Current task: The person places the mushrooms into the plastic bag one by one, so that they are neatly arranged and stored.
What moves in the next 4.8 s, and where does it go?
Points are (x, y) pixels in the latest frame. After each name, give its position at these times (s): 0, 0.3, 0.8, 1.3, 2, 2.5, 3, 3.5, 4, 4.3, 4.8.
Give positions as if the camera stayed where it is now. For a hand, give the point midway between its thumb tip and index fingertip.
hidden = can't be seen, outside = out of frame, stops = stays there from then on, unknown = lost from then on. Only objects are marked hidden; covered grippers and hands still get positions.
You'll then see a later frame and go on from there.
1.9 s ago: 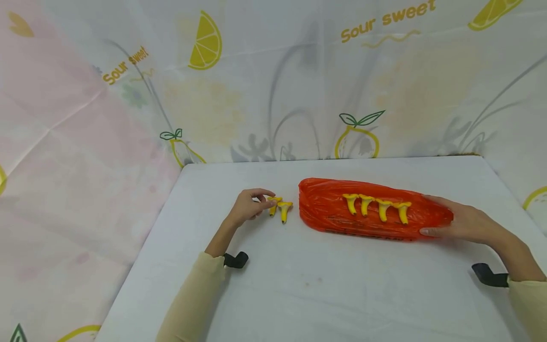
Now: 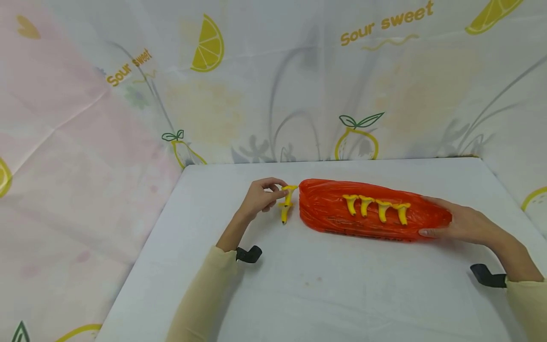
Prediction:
yellow chanterelle mushroom: (289, 194) (299, 191) (314, 191) (328, 193) (334, 199) (337, 201) (334, 203) stops
left hand: (283, 190) (292, 188) (307, 186) (322, 188) (330, 194) (332, 195) (333, 194) (320, 192) (303, 196) (296, 198) (285, 204)

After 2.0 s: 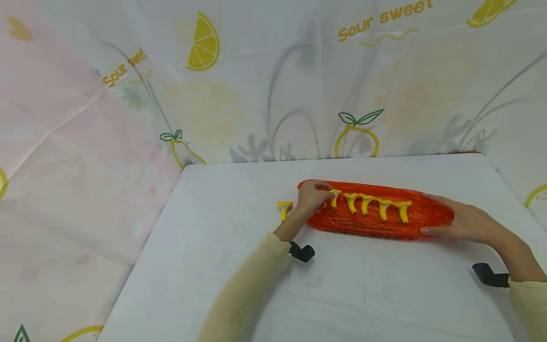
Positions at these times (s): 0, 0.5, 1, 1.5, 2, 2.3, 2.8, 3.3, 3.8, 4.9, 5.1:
yellow chanterelle mushroom: (284, 210) (284, 210) (284, 210) (284, 210) (284, 210) (284, 210) (284, 210) (284, 210) (283, 209) (311, 193) (313, 194)
left hand: (330, 192) (332, 194) (333, 192) (319, 191) (302, 195) (296, 198) (284, 204) (281, 207) (277, 207) (306, 188) (313, 188)

